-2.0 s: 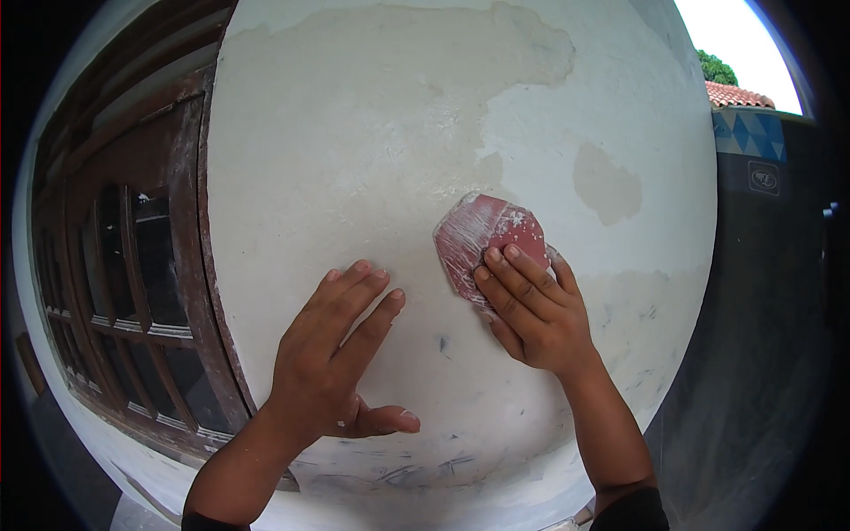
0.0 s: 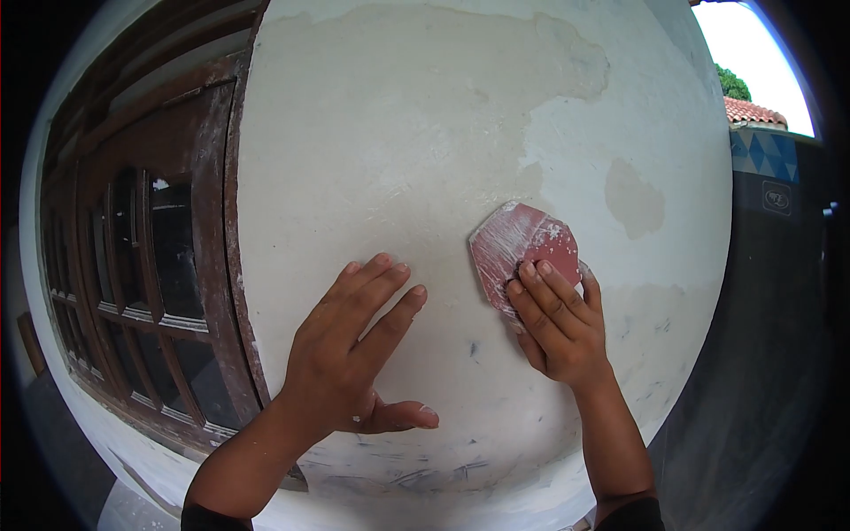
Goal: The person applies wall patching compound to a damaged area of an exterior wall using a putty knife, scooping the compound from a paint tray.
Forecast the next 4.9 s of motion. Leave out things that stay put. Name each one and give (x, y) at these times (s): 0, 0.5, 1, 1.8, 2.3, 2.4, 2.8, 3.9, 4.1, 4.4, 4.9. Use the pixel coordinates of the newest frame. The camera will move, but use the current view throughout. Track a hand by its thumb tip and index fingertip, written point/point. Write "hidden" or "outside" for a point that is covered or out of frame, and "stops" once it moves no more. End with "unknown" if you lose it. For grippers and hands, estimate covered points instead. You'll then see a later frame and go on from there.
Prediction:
red plastic putty spreader: (523, 258) (505, 244) (529, 269) (521, 267) (529, 266) (522, 264) (524, 277) (519, 252) (546, 252) (546, 264) (538, 255)
right hand: (516, 318)/(510, 284) (505, 311)/(493, 275) (524, 325)/(516, 297) (521, 320)/(508, 298) (524, 323)/(516, 300) (521, 321)/(511, 298) (517, 328)/(508, 308) (518, 312)/(508, 285) (534, 313)/(529, 286) (538, 318)/(529, 294) (531, 312)/(524, 287)

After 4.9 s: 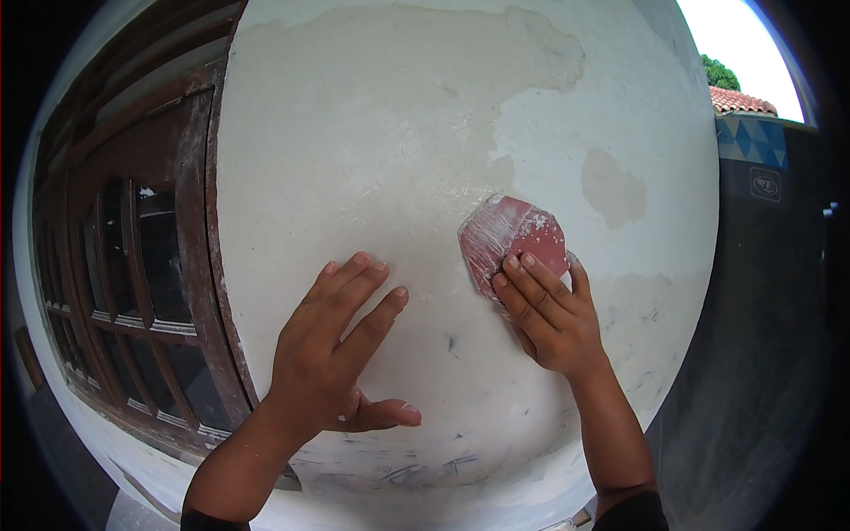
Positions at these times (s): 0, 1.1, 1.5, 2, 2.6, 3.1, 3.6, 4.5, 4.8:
red plastic putty spreader: (513, 248) (510, 251) (511, 241) (522, 257) (506, 244) (514, 274) (538, 345) outside outside
right hand: (508, 305)/(499, 280) (509, 310)/(498, 284) (510, 300)/(499, 273) (512, 311)/(505, 284) (497, 306)/(491, 275) (505, 331)/(497, 303) (526, 403)/(529, 379) outside outside

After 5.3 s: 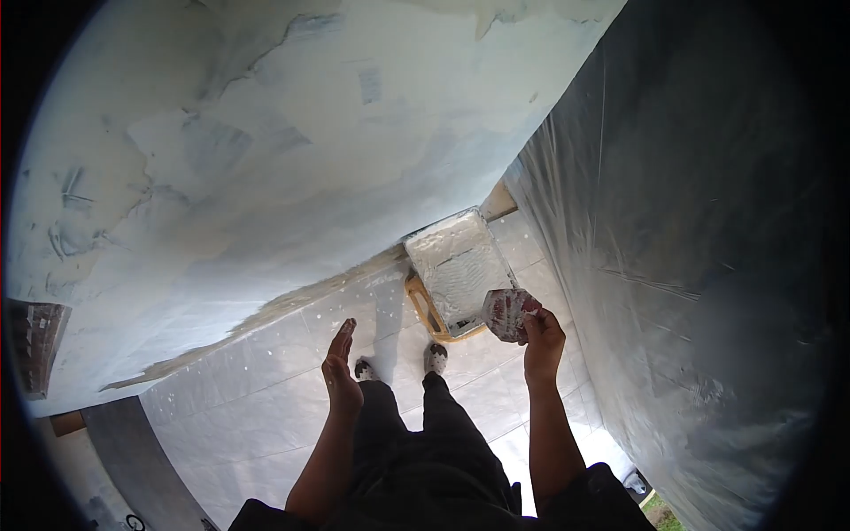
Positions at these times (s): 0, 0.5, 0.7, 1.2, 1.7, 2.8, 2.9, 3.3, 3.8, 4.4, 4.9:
red plastic putty spreader: (510, 315) (463, 307) (457, 310) (456, 307) (458, 309) (454, 308) (454, 306) (451, 304) (459, 306) (455, 304) (463, 322)
left hand: (327, 358)/(347, 322) (412, 313)/(419, 313) (413, 307)/(422, 310) (414, 303)/(423, 307) stops
right hand: (527, 316)/(525, 311) (472, 302)/(474, 299) (466, 303)/(468, 300) (465, 301)/(466, 298) (467, 305)/(466, 301) (462, 301)/(462, 298) (463, 299)/(463, 295) (459, 296)/(461, 292) (469, 298)/(469, 296) (462, 292)/(463, 293) (474, 312)/(475, 316)

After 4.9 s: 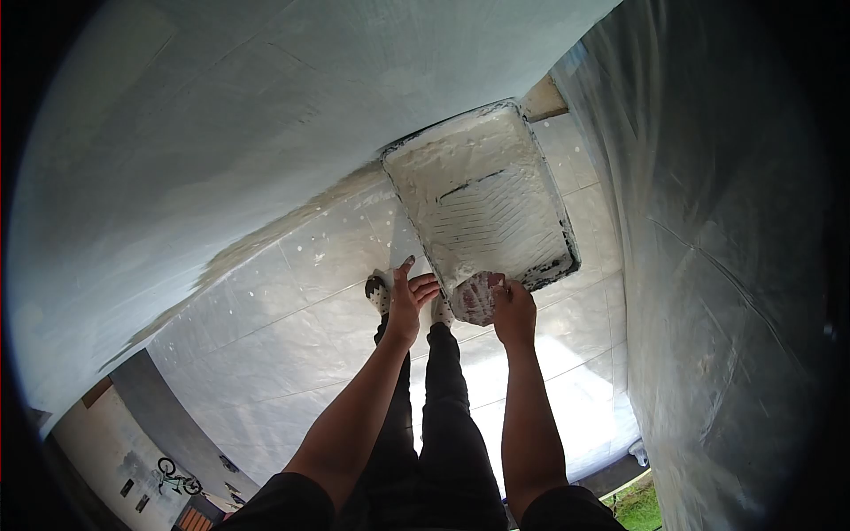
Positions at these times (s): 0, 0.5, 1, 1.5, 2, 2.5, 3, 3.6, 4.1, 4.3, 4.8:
red plastic putty spreader: (477, 299) (463, 273) (520, 307) hidden hidden hidden hidden hidden hidden hidden hidden
left hand: (392, 267)/(412, 259) (390, 268)/(412, 260) (354, 301)/(386, 274) unknown
right hand: (497, 286)/(498, 287) (481, 263)/(481, 267) (558, 326)/(558, 296) unknown

